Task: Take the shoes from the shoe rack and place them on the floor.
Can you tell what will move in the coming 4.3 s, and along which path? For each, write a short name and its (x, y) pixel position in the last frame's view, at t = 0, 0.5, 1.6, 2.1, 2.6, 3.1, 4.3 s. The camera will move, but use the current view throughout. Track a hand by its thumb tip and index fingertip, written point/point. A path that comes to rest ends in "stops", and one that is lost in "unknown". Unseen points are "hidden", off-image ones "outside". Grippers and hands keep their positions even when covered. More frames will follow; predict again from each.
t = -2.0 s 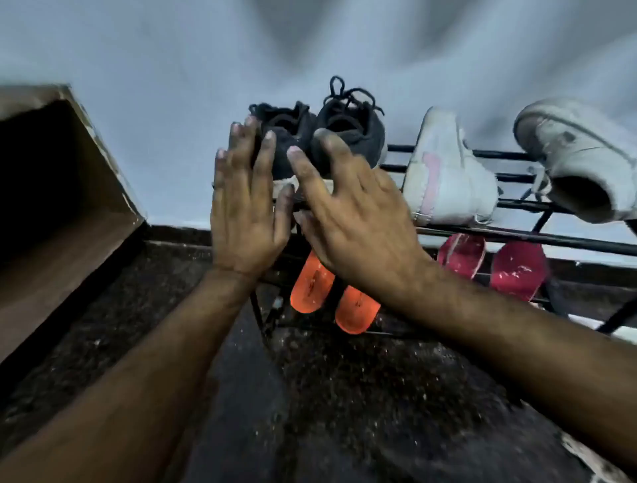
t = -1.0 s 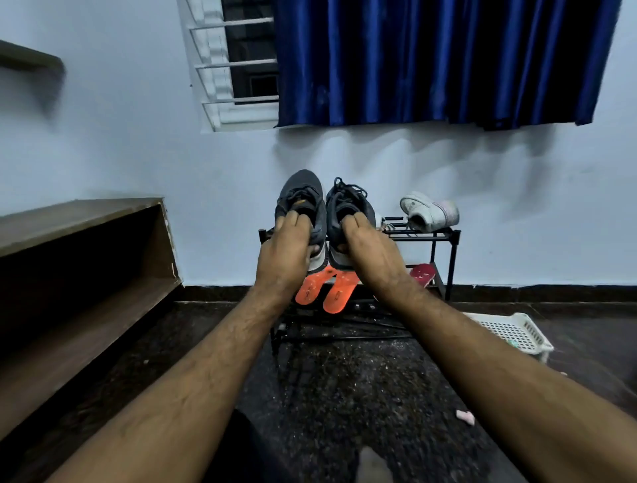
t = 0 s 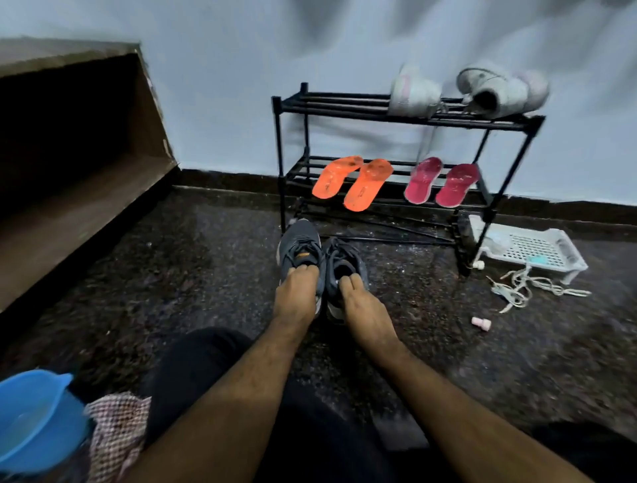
dark grey sneaker: (301, 261) (280, 267) hidden hidden hidden (292, 273) (292, 273)
dark grey sneaker: (344, 273) (322, 267) (333, 282) stops
white sneaker: (413, 95) (413, 95) (413, 95) (422, 71) (460, 90) (450, 189) (416, 315)
white sneaker: (502, 92) (502, 92) (502, 92) (493, 85) (545, 37) (533, 144) (424, 264)
left hand: (310, 289)/(313, 283) (292, 290)/(287, 283) (468, 109)/(485, 87) (431, 86)/(432, 82) (419, 83)/(416, 75) (410, 209)/(420, 191) (413, 316)/(410, 300)
right hand: (342, 301)/(343, 294) (313, 311)/(313, 302) (535, 113)/(527, 78) (516, 106)/(491, 86) (561, 60)/(571, 40) (552, 159)/(565, 147) (430, 288)/(444, 283)

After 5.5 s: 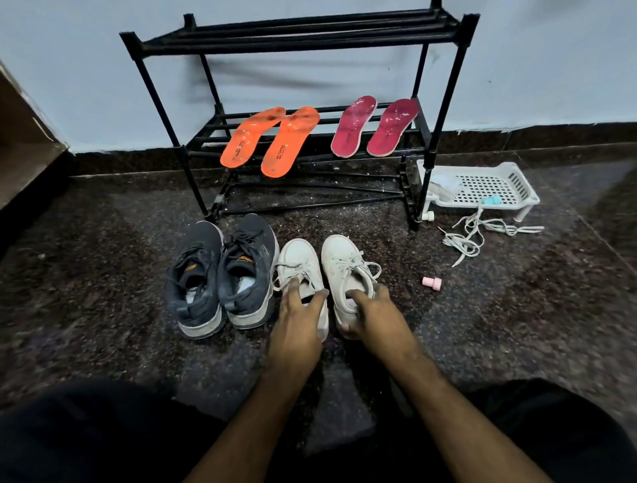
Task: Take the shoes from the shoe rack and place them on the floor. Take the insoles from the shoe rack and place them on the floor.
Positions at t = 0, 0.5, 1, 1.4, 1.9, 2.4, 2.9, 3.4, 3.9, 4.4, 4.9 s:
white sneaker: (301, 281) (282, 267) (254, 270) (257, 277) stops
white sneaker: (347, 281) (322, 267) (297, 263) (295, 267) stops
orange insole: (249, 136) (249, 136) (249, 136) (249, 136) (249, 136) (249, 136) (251, 138) (263, 191) (342, 283) (372, 333) (367, 331)
orange insole: (290, 141) (290, 141) (290, 141) (290, 141) (290, 141) (290, 141) (289, 142) (308, 189) (378, 268) (418, 317) (400, 310)
left hand: (323, 328)/(324, 287) (297, 301)/(280, 272) (266, 301)/(245, 273) (231, 294)/(242, 271) (247, 298)/(251, 265) (253, 176)/(232, 146) (240, 153)/(237, 160) (265, 228)/(261, 210) (341, 317)/(333, 271) (371, 382)/(369, 340) (353, 336)/(348, 348)
right hand: (342, 328)/(346, 297) (315, 303)/(322, 295) (288, 299)/(291, 290) (301, 313)/(294, 272) (303, 307)/(297, 262) (282, 201)/(292, 167) (276, 154)/(283, 175) (306, 225)/(306, 203) (390, 318)/(388, 269) (446, 369)/(434, 322) (415, 346)/(429, 322)

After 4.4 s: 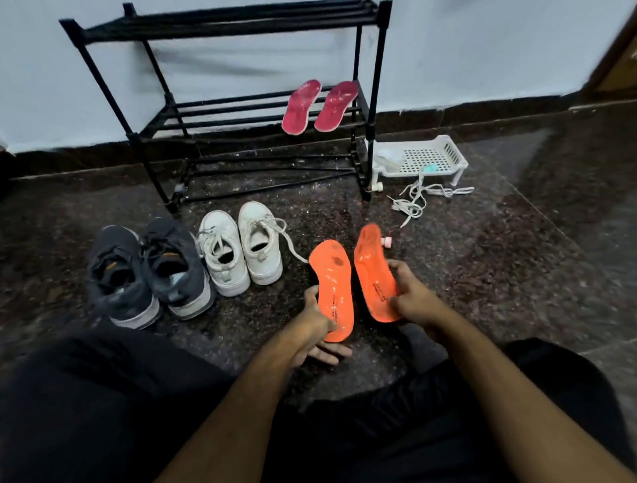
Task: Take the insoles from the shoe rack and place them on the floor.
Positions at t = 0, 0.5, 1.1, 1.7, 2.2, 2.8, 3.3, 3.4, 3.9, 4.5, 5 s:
orange insole: (333, 289) (332, 289) (312, 274) (306, 269) stops
orange insole: (375, 274) (361, 270) (350, 268) (337, 261) stops
pink insole: (301, 107) (301, 107) (301, 107) (301, 107) (300, 103) (304, 128) (362, 222) (375, 238) (386, 298) (385, 270) (387, 263)
pink insole: (335, 106) (335, 106) (335, 106) (335, 106) (334, 103) (338, 113) (396, 220) (410, 233) (426, 276) (419, 260) (416, 258)
left hand: (333, 323)/(329, 290) (317, 293)/(314, 306) (298, 273)/(288, 275) (325, 222)/(307, 206) (292, 110)/(280, 98) (293, 135)/(294, 128) (353, 244)/(356, 232) (369, 259)/(371, 247) (382, 315)/(382, 306) (384, 281)/(383, 275) (386, 275)/(378, 262)
right hand: (395, 304)/(383, 267) (371, 293)/(382, 274) (366, 288)/(375, 273) (344, 225)/(351, 226) (330, 93)/(339, 83) (339, 118)/(339, 106) (406, 238)/(400, 221) (421, 251)/(415, 235) (436, 291)/(432, 286) (435, 277)/(425, 269) (430, 267)/(425, 259)

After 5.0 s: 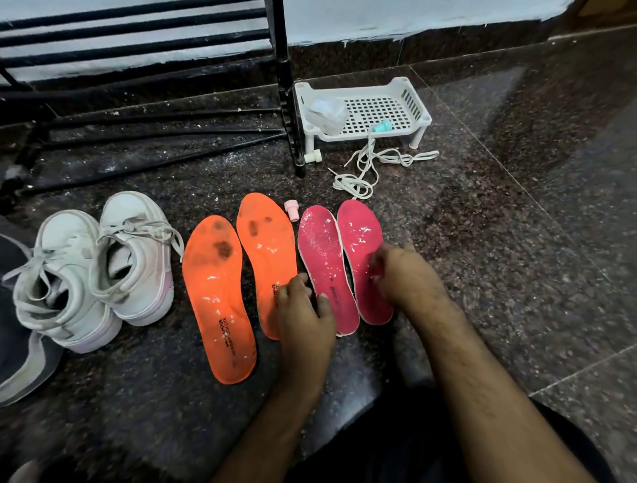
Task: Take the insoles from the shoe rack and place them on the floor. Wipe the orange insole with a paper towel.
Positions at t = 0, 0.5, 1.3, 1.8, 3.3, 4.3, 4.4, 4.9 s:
pink insole: (364, 261) (368, 236) stops
small clear pack of paper towels: (326, 115) (326, 115) (326, 115) (321, 114) (418, 247) stops
folded white paper towel: hidden hidden hidden hidden hidden (400, 235) (401, 239) (386, 237)
left hand: (322, 295)/(311, 276) (334, 287)/(327, 281) (327, 188)/(317, 176) (325, 145)/(322, 125) (396, 267)/(391, 236) (413, 242)/(393, 216) (413, 243)/(407, 232) (392, 238)/(395, 228)
right hand: (382, 276)/(375, 262) (361, 262)/(366, 251) (357, 189)/(362, 172) (329, 123)/(332, 96) (446, 245)/(437, 234) (412, 225)/(410, 224) (409, 226)/(406, 228) (411, 245)/(428, 236)

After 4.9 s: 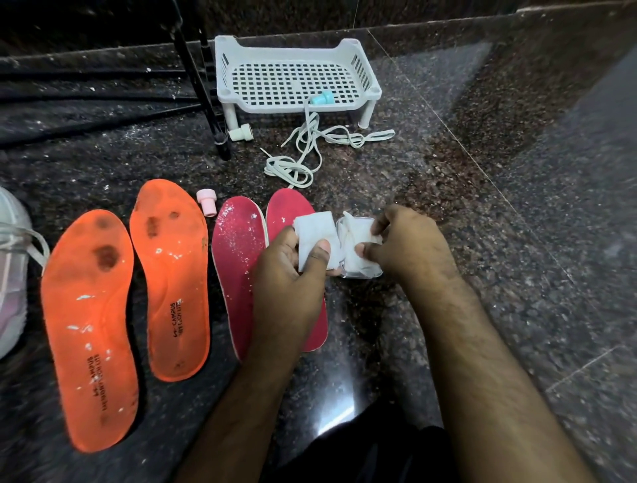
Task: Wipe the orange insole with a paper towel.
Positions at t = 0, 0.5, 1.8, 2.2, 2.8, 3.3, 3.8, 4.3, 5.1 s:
orange insole: (90, 329) (90, 329) (90, 329) (90, 329) (90, 329) (90, 329) (93, 325) (106, 362) (103, 394)
folded white paper towel: (317, 240) (314, 237) (300, 232) (252, 225) (16, 391) (102, 326) (133, 332) (129, 352) (107, 398)
left hand: (324, 241)/(328, 228) (323, 238)/(320, 228) (314, 236)/(307, 225) (256, 227)/(254, 233) outside/(1, 395) (87, 328)/(94, 323) (72, 341)/(56, 297) (77, 386)/(72, 367) (72, 323)/(49, 313)
right hand: (355, 247)/(376, 235) (374, 215)/(385, 222) (307, 224)/(318, 233) (263, 234)/(267, 226) (32, 366)/(38, 365) (73, 318)/(100, 308) (131, 328)/(142, 326) (133, 357)/(131, 352) (106, 397)/(86, 395)

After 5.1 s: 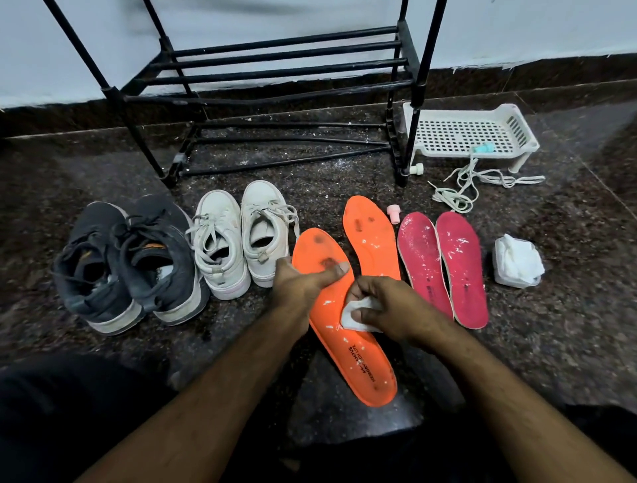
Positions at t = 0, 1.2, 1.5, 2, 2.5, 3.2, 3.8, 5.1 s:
orange insole: (341, 317) (344, 336) (360, 341) (360, 349) (355, 352) (355, 349) (354, 351) (335, 323)
folded white paper towel: (359, 314) (360, 298) (375, 277) (365, 266) (349, 277) (352, 266) (361, 269) (347, 284)
left hand: (347, 266)/(316, 262) (352, 278)/(337, 265) (359, 278)/(360, 270) (350, 281)/(361, 281) (338, 292)/(353, 282) (339, 283)/(346, 280) (334, 281)/(335, 277) (341, 271)/(318, 263)
right hand: (354, 315)/(353, 307) (361, 304)/(352, 300) (377, 286)/(368, 280) (375, 271)/(362, 263) (359, 285)/(343, 279) (365, 277)/(348, 269) (363, 279)/(353, 270) (357, 290)/(340, 280)

